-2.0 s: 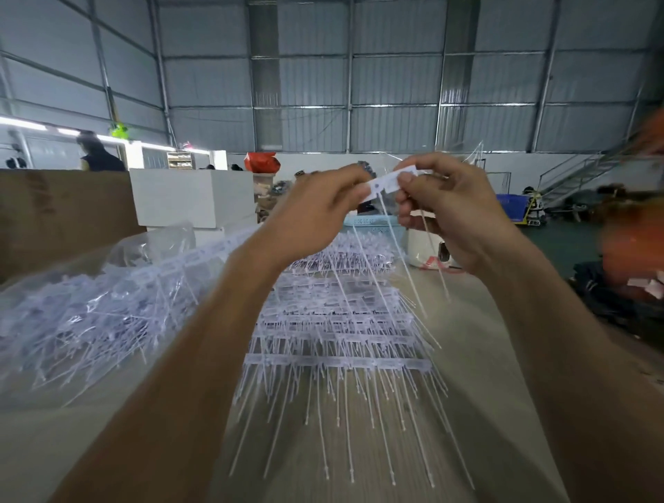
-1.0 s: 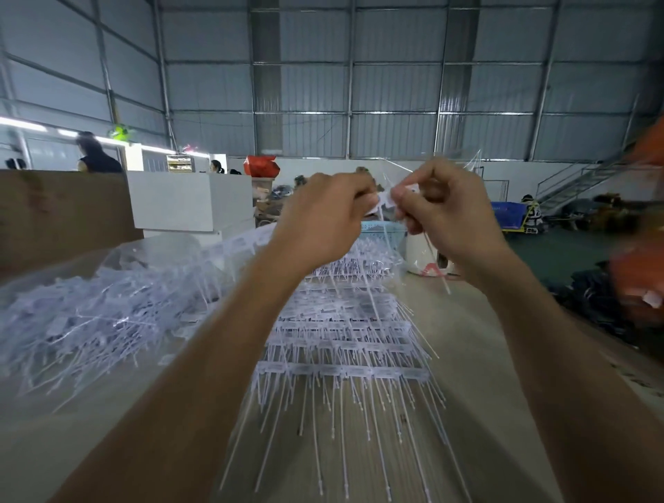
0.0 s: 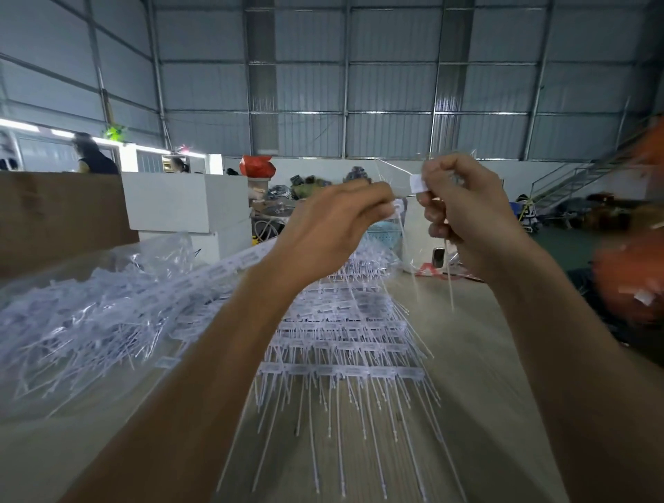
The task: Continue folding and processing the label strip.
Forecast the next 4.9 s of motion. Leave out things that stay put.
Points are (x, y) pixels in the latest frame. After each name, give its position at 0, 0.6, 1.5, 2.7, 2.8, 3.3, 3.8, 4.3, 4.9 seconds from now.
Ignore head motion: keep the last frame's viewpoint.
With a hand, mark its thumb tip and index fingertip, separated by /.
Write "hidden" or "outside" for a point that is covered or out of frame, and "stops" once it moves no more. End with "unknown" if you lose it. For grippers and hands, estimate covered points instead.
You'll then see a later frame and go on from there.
white plastic label tag strip: (399, 202) (372, 211) (362, 219) (346, 193) (347, 187) (365, 181) (387, 207) (362, 198) (353, 177)
left hand: (391, 203)/(382, 211) (373, 200)/(367, 190) (344, 200)/(343, 225) (329, 203)/(336, 209) (335, 200)/(337, 208) (352, 173)/(353, 196) (376, 201)/(374, 217) (359, 185)/(346, 195) (339, 165)/(348, 187)
right hand: (426, 164)/(423, 173) (382, 199)/(368, 204) (376, 226)/(374, 224) (360, 189)/(363, 194) (361, 178)/(364, 182) (388, 160)/(379, 173) (427, 160)/(415, 175) (363, 180)/(358, 197) (362, 170)/(364, 174)

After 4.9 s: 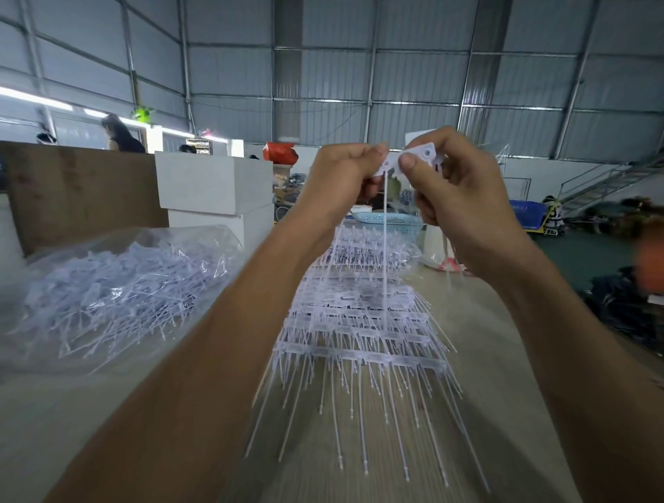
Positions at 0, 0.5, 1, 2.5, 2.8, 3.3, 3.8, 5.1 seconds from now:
white plastic label tag strip: (394, 163) (387, 170) (404, 165) (398, 215) (397, 200) (389, 197) (387, 195) (405, 210)
left hand: (379, 150)/(385, 173) (382, 178)/(381, 189) (389, 156)/(389, 186) (389, 219)/(379, 223) (388, 184)/(376, 211) (368, 185)/(371, 203) (367, 195)/(369, 207) (397, 211)/(409, 215)
right hand: (405, 155)/(408, 159) (391, 166)/(396, 168) (415, 152)/(414, 161) (397, 213)/(402, 225) (408, 197)/(412, 204) (388, 198)/(391, 209) (386, 195)/(392, 200) (420, 189)/(409, 206)

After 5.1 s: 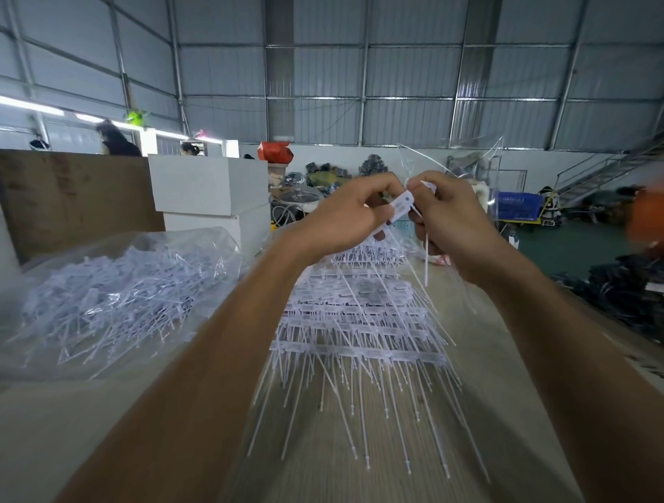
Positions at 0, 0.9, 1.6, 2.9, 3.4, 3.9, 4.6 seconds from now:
white plastic label tag strip: (399, 205) (397, 207) (394, 203) (396, 177) (409, 169) (449, 189) (410, 192)
left hand: (391, 206)/(403, 211) (381, 202)/(398, 205) (374, 188)/(404, 199) (365, 156)/(367, 182) (370, 154)/(365, 192) (412, 206)/(378, 231) (375, 203)/(390, 214)
right hand: (414, 184)/(403, 201) (430, 203)/(436, 142) (459, 141)/(430, 176) (389, 188)/(398, 208) (395, 177)/(400, 179) (446, 170)/(436, 195) (399, 180)/(397, 209)

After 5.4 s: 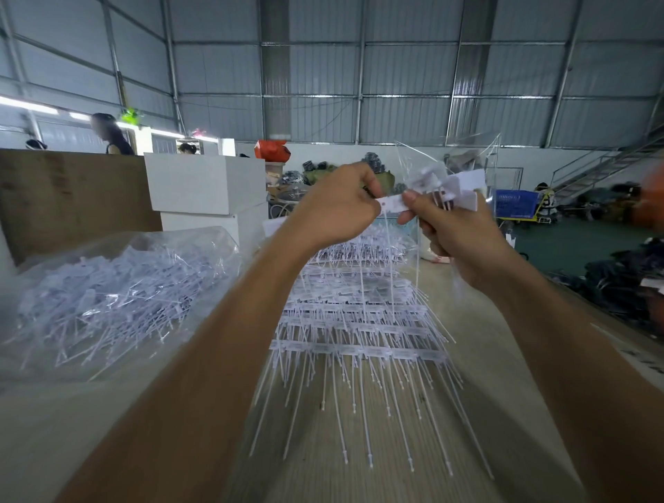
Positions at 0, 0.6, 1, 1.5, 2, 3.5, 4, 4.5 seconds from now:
white plastic label tag strip: (415, 197) (418, 184) (412, 185) (419, 181) (454, 183) (443, 169) (413, 171) (410, 174)
left hand: (372, 204)/(381, 200) (364, 189)/(367, 208) (364, 199)/(365, 211) (375, 190)/(377, 211) (393, 159)/(381, 190) (377, 171)/(376, 201) (366, 180)/(361, 196) (373, 182)/(364, 205)
right hand: (406, 189)/(403, 209) (403, 189)/(397, 201) (395, 186)/(392, 186) (406, 179)/(405, 193) (456, 195)/(450, 195) (405, 179)/(406, 183) (395, 189)/(398, 180) (400, 193)/(401, 186)

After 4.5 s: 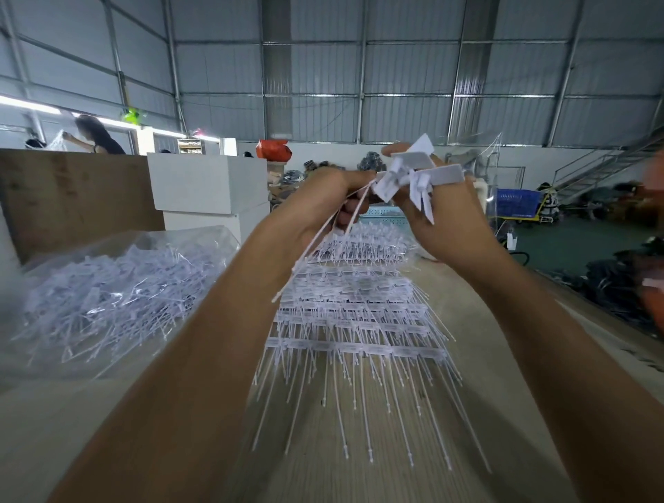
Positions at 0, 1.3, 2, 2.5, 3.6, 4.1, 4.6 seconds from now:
white plastic label tag strip: (410, 174) (424, 183) (437, 175) (401, 187) (419, 188) (405, 197) (432, 210)
left hand: (373, 182)/(364, 205) (378, 210)/(393, 214) (388, 191)/(372, 205) (362, 199)/(362, 200) (387, 205)/(386, 204) (384, 215)/(373, 221) (373, 229)/(388, 223)
right hand: (400, 193)/(402, 186) (413, 180)/(407, 189) (401, 194)/(404, 193) (409, 194)/(408, 189) (410, 196)/(409, 213) (396, 201)/(404, 210) (424, 210)/(415, 237)

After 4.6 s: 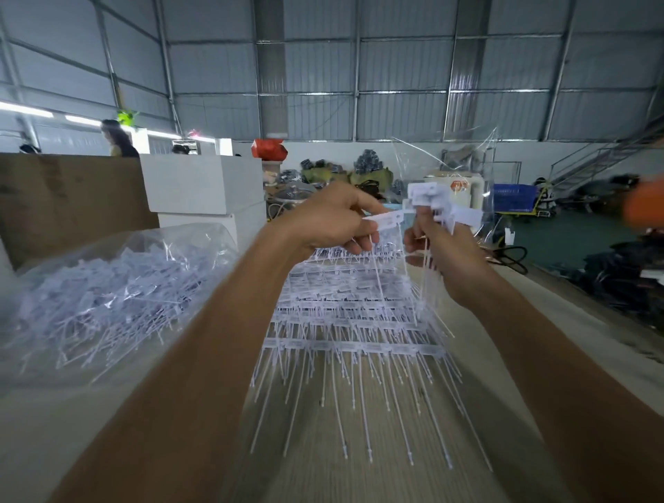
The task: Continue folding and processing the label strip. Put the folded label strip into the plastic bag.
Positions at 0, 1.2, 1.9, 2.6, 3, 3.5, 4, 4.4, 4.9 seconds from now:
white plastic label tag strip: (427, 205) (386, 204) (416, 191) (412, 195) (449, 183) (453, 175) (464, 171) (460, 174) (380, 139)
left hand: (368, 226)/(383, 219) (356, 198)/(361, 193) (371, 211)/(383, 194) (387, 222)/(378, 195) (412, 230)/(404, 245) (399, 215)/(403, 226) (414, 200)/(434, 170) (415, 201)/(431, 218) (347, 165)/(354, 178)
right hand: (419, 205)/(410, 233) (369, 215)/(372, 228) (386, 193)/(384, 209) (391, 193)/(382, 207) (420, 178)/(408, 195) (423, 170)/(406, 170) (436, 163)/(408, 173) (431, 163)/(399, 195) (318, 225)/(309, 192)

